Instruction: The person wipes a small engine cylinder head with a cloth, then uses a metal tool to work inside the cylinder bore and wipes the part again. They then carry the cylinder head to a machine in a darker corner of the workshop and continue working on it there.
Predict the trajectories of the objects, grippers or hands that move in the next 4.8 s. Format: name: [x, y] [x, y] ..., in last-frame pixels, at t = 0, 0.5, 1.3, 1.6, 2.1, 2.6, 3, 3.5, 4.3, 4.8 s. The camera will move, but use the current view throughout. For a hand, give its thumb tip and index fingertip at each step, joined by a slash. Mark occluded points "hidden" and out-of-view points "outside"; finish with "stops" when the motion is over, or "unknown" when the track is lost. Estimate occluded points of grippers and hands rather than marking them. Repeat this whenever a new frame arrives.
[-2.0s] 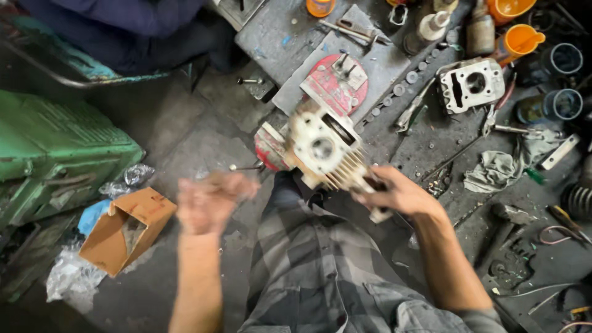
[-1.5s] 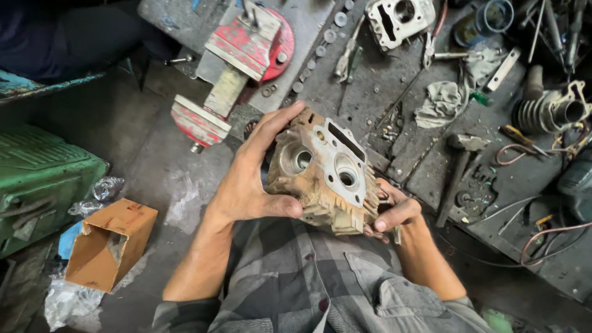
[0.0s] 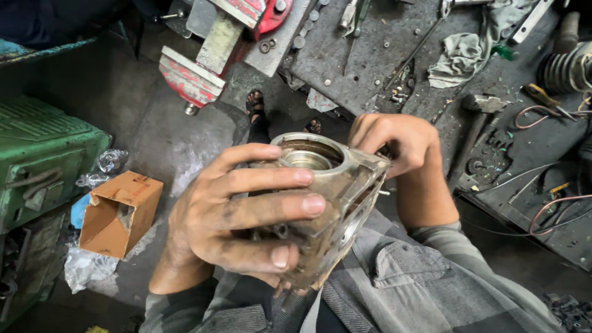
finned cylinder head with intake pipe: [319, 208] [278, 154] [216, 11] [196, 25] [204, 19] [195, 25] [226, 49] [206, 39] [200, 21] [200, 21]
left hand: [296, 272]/[295, 255] [239, 203]/[204, 165] [260, 80]/[270, 74] [227, 81]/[264, 63] [227, 77]/[265, 62] [228, 111]/[255, 105] [199, 89]/[220, 81] [98, 77]/[131, 105] [115, 55]/[140, 62] [206, 90]/[206, 89]
right hand: [384, 179]/[365, 172] [397, 135]/[356, 126] outside outside outside outside [267, 77]/[261, 60] [239, 65]/[245, 48] outside outside

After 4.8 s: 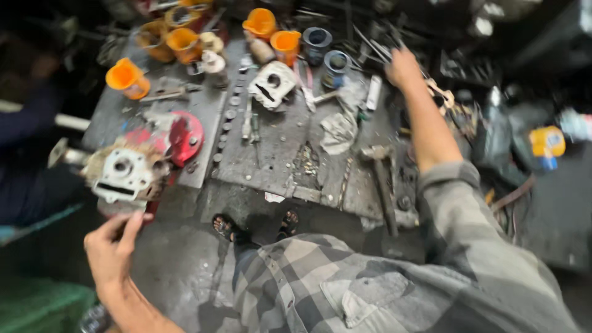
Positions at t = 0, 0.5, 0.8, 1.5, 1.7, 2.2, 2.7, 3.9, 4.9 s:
finned cylinder head with intake pipe: [122, 174] [122, 174] [122, 174] [122, 174] [122, 174] [122, 174] [122, 174] [122, 174] [150, 177]
metal T-handle cutter tool: hidden [380, 53] [389, 50] [219, 181] [158, 190] [162, 170] [155, 171] [141, 138] [140, 174]
left hand: [140, 217]/[143, 217] [132, 206]/[145, 207] [123, 209]/[135, 209] [175, 206]/[170, 193] [149, 204]/[150, 196] [120, 230]/[117, 222] [115, 225]/[112, 215] [157, 240]/[136, 219] [120, 188]/[135, 164]
right hand: [380, 56]/[388, 40] [371, 62]/[385, 45] [392, 61]/[393, 44] [225, 189]/[220, 180] [177, 208]/[172, 200] [183, 175]/[177, 170] [174, 180]/[170, 171] [126, 171]/[133, 137] [157, 178]/[136, 176]

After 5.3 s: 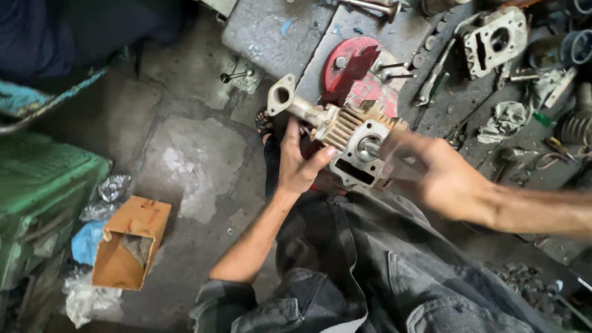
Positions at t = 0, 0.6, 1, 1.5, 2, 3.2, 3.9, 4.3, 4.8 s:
finned cylinder head with intake pipe: [361, 146] [369, 158] stops
metal T-handle cutter tool: [377, 150] [400, 154] [381, 145] [407, 159] [376, 146] [376, 153] [424, 170] [378, 145] [413, 153]
left hand: [330, 150]/[313, 110] [421, 201]/[402, 186] [384, 239]/[359, 199] [503, 70]/outside [381, 229]/[361, 212] [395, 251]/[384, 222] [510, 127]/[429, 142] [402, 250]/[389, 213] [553, 118]/[495, 112]
right hand: [398, 174]/[381, 152] [470, 176]/[430, 145] [411, 168]/[404, 143] [420, 164]/[396, 152] [404, 174]/[382, 150] [410, 175]/[375, 152] [496, 149]/[490, 108] [409, 181]/[378, 151] [413, 150]/[404, 143]

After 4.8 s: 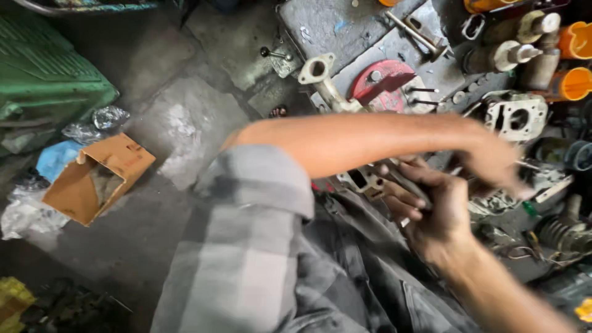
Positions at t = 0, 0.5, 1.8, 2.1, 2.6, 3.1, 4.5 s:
metal T-handle cutter tool: [407, 183] [385, 164] [378, 162] [386, 210] [451, 182] [381, 161] [511, 166]
left hand: [543, 197]/[493, 177] [377, 242]/[351, 236] [361, 234]/[351, 217] [489, 209]/[482, 172] [470, 191]/[408, 183] [361, 246]/[363, 228] [260, 178]/[270, 178]
right hand: [410, 174]/[404, 166] [420, 213]/[400, 176] [394, 198]/[374, 163] [393, 203]/[388, 167] [497, 188]/[504, 170] [397, 203]/[372, 166] [497, 196]/[509, 166]

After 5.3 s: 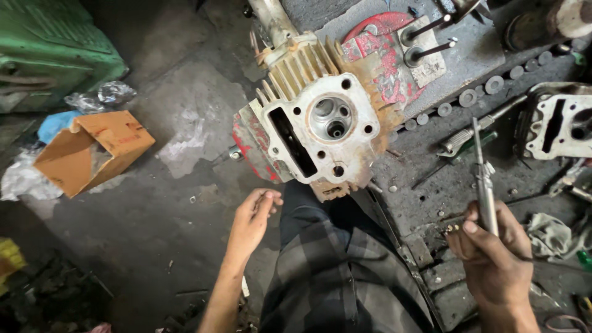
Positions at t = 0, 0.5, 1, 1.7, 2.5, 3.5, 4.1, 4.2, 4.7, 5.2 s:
metal T-handle cutter tool: [486, 199] [484, 223] [444, 178] [351, 170] [303, 117] [315, 102] [374, 164] [357, 144] [324, 97] [297, 73]
left hand: [270, 196]/[278, 196] [283, 198]/[287, 196] [288, 202]/[293, 203] [264, 205]/[272, 199] [391, 308]/[377, 305] [241, 223]/[254, 197] outside/[582, 206] outside/[537, 140] [323, 248]/[296, 227] [261, 331]/[284, 285]
right hand: [472, 224]/[472, 219] [472, 244]/[461, 233] [424, 198]/[431, 163] [422, 183]/[399, 130] [399, 183]/[358, 132] [373, 211]/[344, 140] [417, 196]/[393, 169] [461, 213]/[470, 168] [383, 223]/[350, 154] [381, 234]/[349, 156]

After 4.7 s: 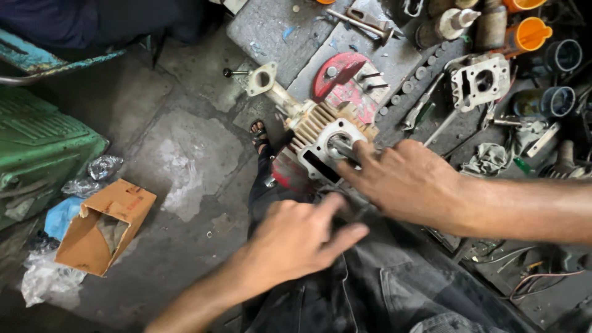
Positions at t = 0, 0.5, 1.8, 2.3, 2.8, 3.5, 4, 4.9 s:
metal T-handle cutter tool: [347, 153] [339, 151] [414, 133] [419, 120] stops
light grey cloth rag: [485, 159] [485, 159] [485, 159] [488, 160] [498, 272] [392, 170] [365, 171] [356, 250]
left hand: [363, 222]/[339, 217] [352, 274]/[353, 248] [204, 159]/[224, 172] [223, 151]/[236, 164] [257, 119]/[266, 133] [220, 117]/[232, 137] [204, 111]/[220, 133] [319, 261]/[313, 241]
right hand: [386, 194]/[350, 160] [388, 202]/[350, 161] [400, 160]/[397, 150] [485, 164]/[504, 159] [506, 230]/[542, 214] [398, 182]/[395, 159] [376, 187]/[371, 172] [421, 249]/[420, 226]

